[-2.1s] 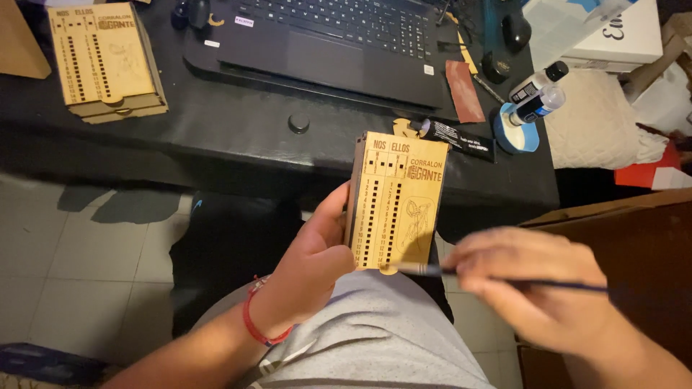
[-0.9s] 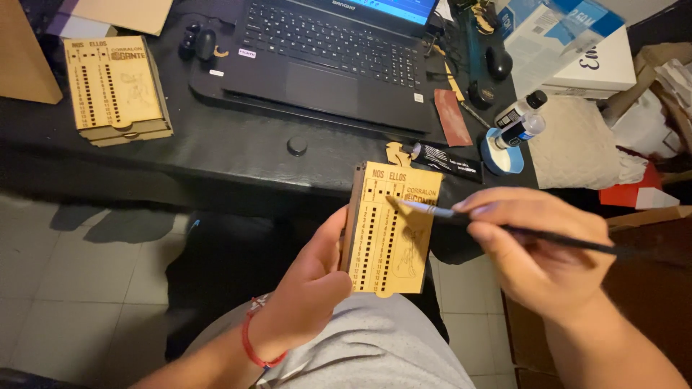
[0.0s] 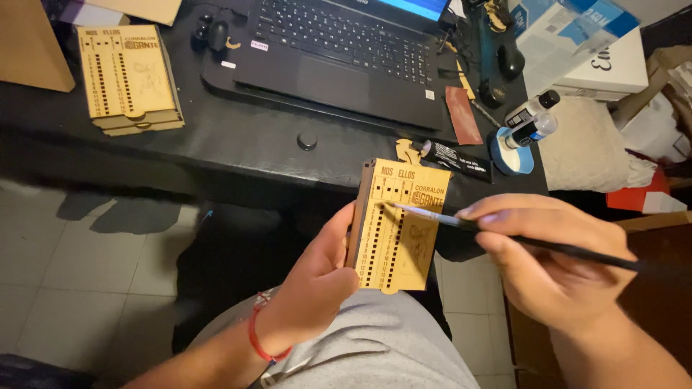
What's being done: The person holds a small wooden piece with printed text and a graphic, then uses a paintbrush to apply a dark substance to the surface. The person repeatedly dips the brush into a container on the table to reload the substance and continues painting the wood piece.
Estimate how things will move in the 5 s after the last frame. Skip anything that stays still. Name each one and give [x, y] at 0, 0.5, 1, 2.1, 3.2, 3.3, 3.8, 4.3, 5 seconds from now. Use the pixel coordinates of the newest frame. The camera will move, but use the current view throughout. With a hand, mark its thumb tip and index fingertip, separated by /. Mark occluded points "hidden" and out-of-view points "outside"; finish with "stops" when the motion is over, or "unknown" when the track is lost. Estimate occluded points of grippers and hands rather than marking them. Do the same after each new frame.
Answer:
black-handled paintbrush: [519, 239] [503, 281] [499, 301] [515, 287] [463, 322] [465, 325] [501, 257] [516, 222] [513, 310]
left hand: [358, 278]/[394, 199] [364, 276]/[404, 208] [365, 277]/[403, 209] [364, 282]/[391, 194] [372, 282]/[396, 192] [372, 281]/[396, 194] [372, 282]/[403, 195] [371, 278]/[400, 192] [367, 283]/[393, 194]
right hand: [480, 232]/[481, 227] [442, 258]/[442, 248] [435, 283]/[434, 271] [455, 283]/[448, 279] [456, 324]/[431, 307] [449, 321]/[435, 305] [460, 261]/[453, 259] [489, 220]/[495, 213] [460, 298]/[450, 287]

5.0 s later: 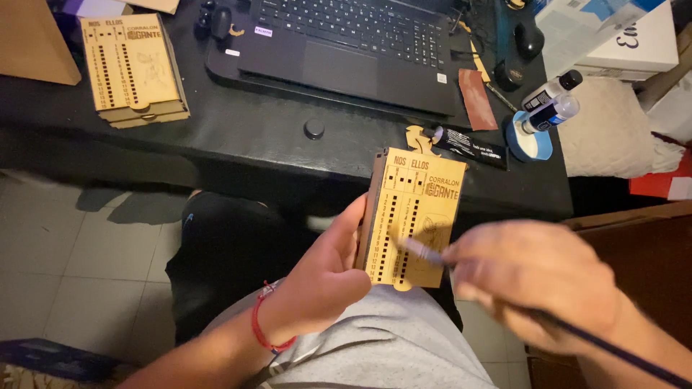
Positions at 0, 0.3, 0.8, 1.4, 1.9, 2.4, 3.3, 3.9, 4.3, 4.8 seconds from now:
engraved wooden score box: [411, 218] [413, 219] [410, 216] [412, 219] [410, 208] [410, 209] [405, 201] [397, 193] stops
black-handled paintbrush: [524, 309] [525, 240] [527, 315] [530, 313] [491, 330] [487, 321] [502, 286] [469, 313] [460, 321] [510, 319]
left hand: [371, 278]/[398, 186] [373, 280]/[402, 187] [369, 284]/[409, 196] [365, 278]/[406, 191] [372, 275]/[397, 176] [360, 222]/[377, 181] [362, 221]/[379, 176] [355, 212]/[369, 172] [349, 205]/[366, 171] [351, 212]/[362, 173]
right hand: [467, 296]/[457, 284] [470, 241]/[468, 232] [456, 298]/[449, 284] [460, 316]/[449, 303] [445, 322]/[440, 306] [443, 309]/[439, 291] [442, 277]/[434, 267] [482, 360]/[443, 305] [462, 326]/[436, 309] [456, 319]/[446, 308]

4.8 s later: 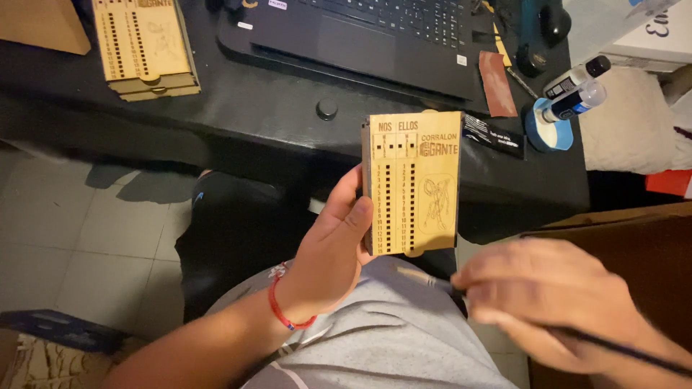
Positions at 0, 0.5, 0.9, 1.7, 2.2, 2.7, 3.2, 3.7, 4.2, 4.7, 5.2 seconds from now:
engraved wooden score box: [412, 184] [406, 181] [408, 177] [397, 195] [357, 198] [378, 199] [405, 187] [405, 192] [420, 199] [424, 202] [428, 208]
black-handled paintbrush: [532, 320] [498, 333] [514, 324] [644, 223] [593, 144] [658, 171] [532, 278] [537, 277] [546, 241] [561, 271] [561, 257]
left hand: [366, 201]/[378, 161] [363, 197]/[376, 159] [365, 192]/[380, 155] [365, 210]/[377, 173] [319, 212]/[329, 177] [338, 213]/[347, 179] [362, 198]/[376, 164] [365, 202]/[380, 167] [372, 212]/[389, 174] [377, 211]/[394, 174] [387, 215]/[415, 184]
right hand: [473, 317]/[463, 305] [495, 345]/[461, 319] [485, 320]/[467, 301] [636, 232]/[608, 215] [573, 143]/[571, 141] [658, 162]/[646, 169] [503, 271]/[506, 266] [490, 256]/[488, 250] [519, 238]/[516, 232] [500, 247]/[495, 243] [497, 236]/[492, 234]

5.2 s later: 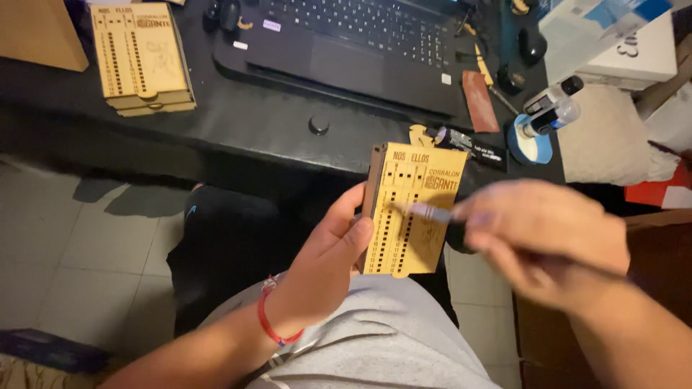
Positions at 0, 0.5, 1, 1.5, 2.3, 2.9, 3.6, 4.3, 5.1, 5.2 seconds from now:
engraved wooden score box: [412, 209] [412, 212] [413, 216] [409, 211] [409, 204] [410, 204] [407, 208] [401, 202] stops
black-handled paintbrush: [532, 250] [536, 258] [539, 256] [545, 291] [527, 307] [534, 266] [576, 277] [501, 332] [491, 329] [495, 328]
left hand: [373, 215]/[400, 187] [374, 220]/[403, 190] [374, 221]/[405, 197] [366, 213]/[385, 182] [366, 211]/[381, 176] [370, 210]/[389, 178] [366, 213]/[389, 184] [362, 210]/[381, 176] stops
right hand: [475, 232]/[470, 230] [477, 233]/[468, 232] [484, 231]/[475, 226] [513, 280]/[488, 289] [481, 302]/[464, 301] [465, 260]/[451, 253] [503, 273]/[507, 271] [491, 345]/[456, 326] [486, 342]/[466, 326] [477, 327]/[458, 314]

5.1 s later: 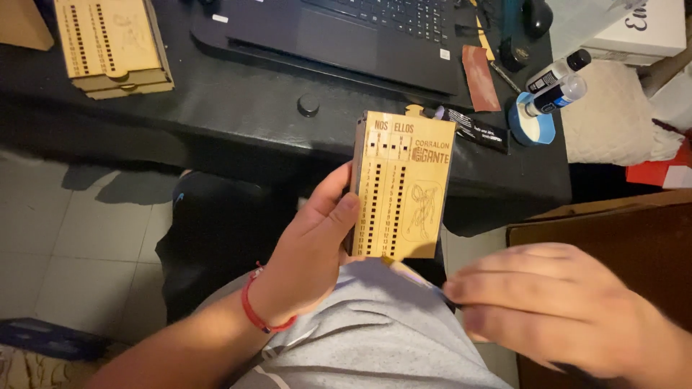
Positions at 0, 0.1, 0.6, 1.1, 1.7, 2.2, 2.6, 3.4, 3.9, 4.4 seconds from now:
engraved wooden score box: [401, 185] [403, 187] [407, 196] [406, 198] [403, 191] [413, 191] [412, 190] [409, 191] [420, 200] [416, 202]
black-handled paintbrush: [495, 325] [499, 324] [552, 244] [564, 209] [508, 328] [535, 282] [531, 282] [550, 310] [546, 287] [519, 337]
left hand: [357, 194]/[379, 159] [359, 196]/[380, 163] [365, 202]/[388, 171] [364, 205]/[387, 169] [358, 199]/[377, 163] [367, 208]/[382, 164] [369, 205]/[386, 162] [364, 199]/[385, 165] [373, 206]/[396, 170] [372, 207]/[396, 171]
right hand: [489, 339]/[469, 322] [480, 323]/[460, 309] [499, 234]/[499, 226] [499, 205]/[503, 194] [484, 335]/[463, 316] [477, 280]/[490, 265] [483, 273]/[497, 264] [517, 309]/[528, 298] [507, 279]/[498, 292] [504, 339]/[494, 339]

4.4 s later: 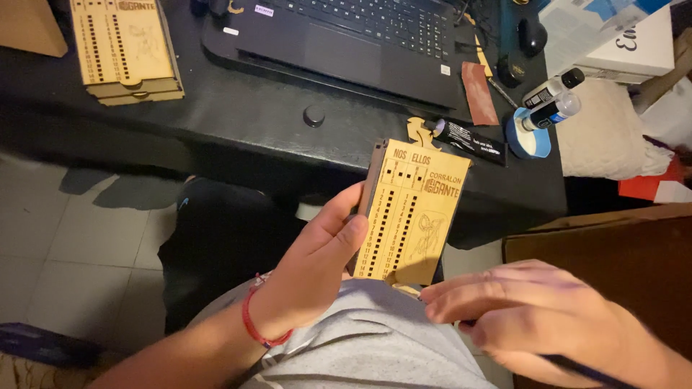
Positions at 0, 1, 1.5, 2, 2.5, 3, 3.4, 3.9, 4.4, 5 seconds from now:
engraved wooden score box: [411, 212] [414, 215] [410, 211] [411, 209] [406, 215] [402, 228] [407, 213] [391, 210] [377, 209] [309, 210]
black-handled paintbrush: [510, 344] [528, 265] [493, 320] [535, 266] [643, 202] [485, 166] [474, 172] [438, 190] [539, 206] [627, 235]
left hand: [368, 216]/[392, 181] [373, 223]/[399, 184] [361, 217]/[390, 178] [357, 220]/[384, 181] [352, 220]/[379, 185] [346, 212]/[357, 192] [403, 233]/[383, 178] [405, 253]/[390, 177] [379, 247]/[387, 205] [330, 280]/[318, 207]
right hand: [496, 345]/[487, 345] [481, 257]/[486, 247] [437, 310]/[444, 314] [485, 258]/[501, 262] outside/[661, 194] [469, 182]/[455, 152] [459, 182]/[445, 169] [431, 182]/[419, 168] [514, 188]/[510, 188] [630, 220]/[612, 218]

